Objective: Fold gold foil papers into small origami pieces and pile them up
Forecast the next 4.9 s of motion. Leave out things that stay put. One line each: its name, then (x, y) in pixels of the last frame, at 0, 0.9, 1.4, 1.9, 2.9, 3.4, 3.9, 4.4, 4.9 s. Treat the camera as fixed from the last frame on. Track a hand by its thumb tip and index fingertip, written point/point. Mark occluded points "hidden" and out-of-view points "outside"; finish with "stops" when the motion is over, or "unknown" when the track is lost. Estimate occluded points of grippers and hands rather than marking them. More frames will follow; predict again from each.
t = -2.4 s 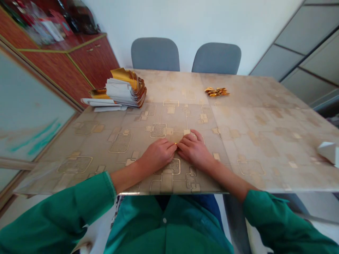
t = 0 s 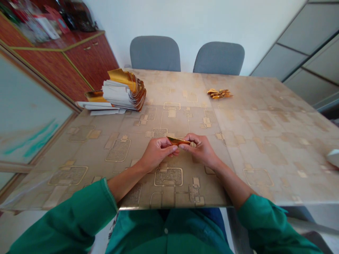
small folded gold foil piece: (179, 142) (180, 150) (183, 152) (180, 146) (178, 136) (175, 137) (176, 143) (175, 145) (176, 151)
left hand: (179, 146)/(176, 147) (181, 153)/(179, 159) (181, 151)/(181, 156) (178, 148)/(178, 150) (173, 141)/(170, 141) (178, 141)/(174, 144) (176, 145)/(176, 139) (175, 146)/(180, 142) (177, 146)/(180, 150)

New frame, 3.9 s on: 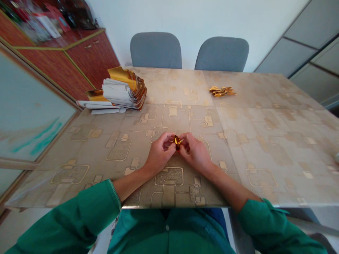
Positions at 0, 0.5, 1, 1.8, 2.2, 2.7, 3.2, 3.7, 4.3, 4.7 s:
small folded gold foil piece: (177, 142) (176, 144) (177, 150) (179, 152) (172, 141) (173, 142) (171, 143) (169, 144) (175, 143) (175, 142)
left hand: (177, 144)/(177, 138) (176, 145)/(181, 141) (177, 146)/(181, 149) (180, 147)/(182, 147) (176, 139)/(176, 136) (175, 141)/(176, 137) (174, 143)/(177, 138) (174, 143)/(178, 139) (174, 141)/(179, 135) (176, 143)/(177, 140)
right hand: (181, 147)/(178, 142) (178, 146)/(179, 144) (178, 144)/(178, 143) (180, 143)/(177, 146) (179, 153)/(173, 143) (177, 154)/(175, 152) (178, 151)/(174, 152) (177, 150)/(175, 153) (182, 143)/(179, 143) (180, 142)/(179, 144)

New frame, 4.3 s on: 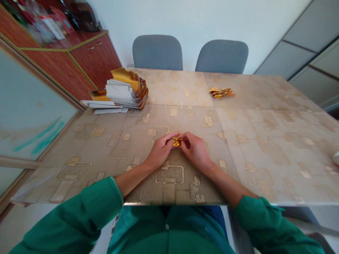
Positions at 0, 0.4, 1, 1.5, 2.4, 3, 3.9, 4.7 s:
small folded gold foil piece: (176, 141) (176, 141) (225, 109) (232, 96) stops
left hand: (175, 140)/(180, 134) (177, 142)/(177, 139) (176, 144)/(177, 138) (174, 144)/(178, 145) (116, 112)/(119, 109) (100, 107)/(99, 107) (112, 85)/(116, 76) (117, 79)/(118, 83)
right hand: (182, 142)/(179, 142) (180, 141)/(180, 143) (228, 113)/(227, 113) (238, 100)/(237, 99) (244, 101)/(242, 97) (213, 116)/(212, 114) (200, 124)/(199, 124) (199, 125)/(198, 125)

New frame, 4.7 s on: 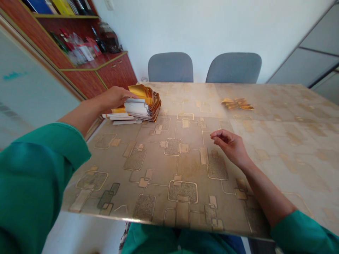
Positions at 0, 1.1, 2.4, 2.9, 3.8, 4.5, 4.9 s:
gold foil sheet with white back: (139, 91) (152, 98) (193, 170) (191, 163) (196, 165) stops
left hand: (136, 95)/(136, 97) (152, 109)/(153, 108) (187, 153)/(192, 140) (180, 172)/(187, 174) (195, 184)/(198, 172) (203, 209)/(204, 174) (202, 208)/(204, 175)
right hand: (213, 138)/(212, 138) (207, 142)/(204, 132) (204, 191)/(193, 185) (197, 165)/(194, 167) (199, 160)/(200, 161) (199, 156)/(201, 159) (200, 155)/(202, 158)

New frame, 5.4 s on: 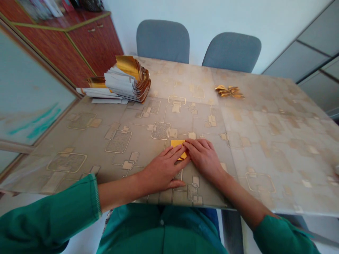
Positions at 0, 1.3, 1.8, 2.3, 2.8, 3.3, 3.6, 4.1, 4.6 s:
left hand: (185, 186)/(191, 157) (179, 158)/(175, 159) (177, 155)/(177, 155) (177, 150)/(176, 152) (177, 147)/(177, 146) (177, 145)/(177, 137) (175, 145)/(175, 137) (176, 145)/(173, 144) (185, 170)/(186, 149)
right hand: (189, 152)/(182, 145) (190, 155)/(184, 149) (187, 161)/(183, 155) (189, 157)/(186, 153) (189, 145)/(190, 149) (188, 143)/(191, 146) (188, 141)/(191, 144) stops

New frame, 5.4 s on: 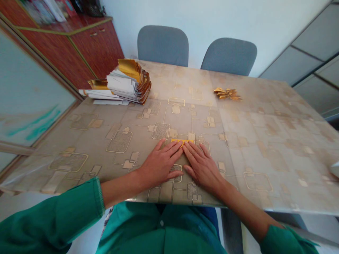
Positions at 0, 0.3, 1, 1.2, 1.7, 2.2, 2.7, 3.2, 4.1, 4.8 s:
left hand: (184, 171)/(185, 150) (183, 171)/(184, 149) (174, 165)/(176, 149) (172, 169)/(176, 149) (177, 146)/(175, 148) (178, 145)/(181, 136) (177, 146)/(178, 144) (175, 157)/(175, 154) (175, 149)/(170, 150) (175, 149)/(169, 150)
right hand: (184, 164)/(181, 146) (185, 164)/(182, 146) (192, 163)/(188, 148) (195, 165)/(190, 149) (186, 144)/(186, 142) (186, 143)/(185, 144) (186, 143)/(186, 145) (185, 158)/(185, 159) (187, 150)/(188, 153) (187, 150)/(189, 154)

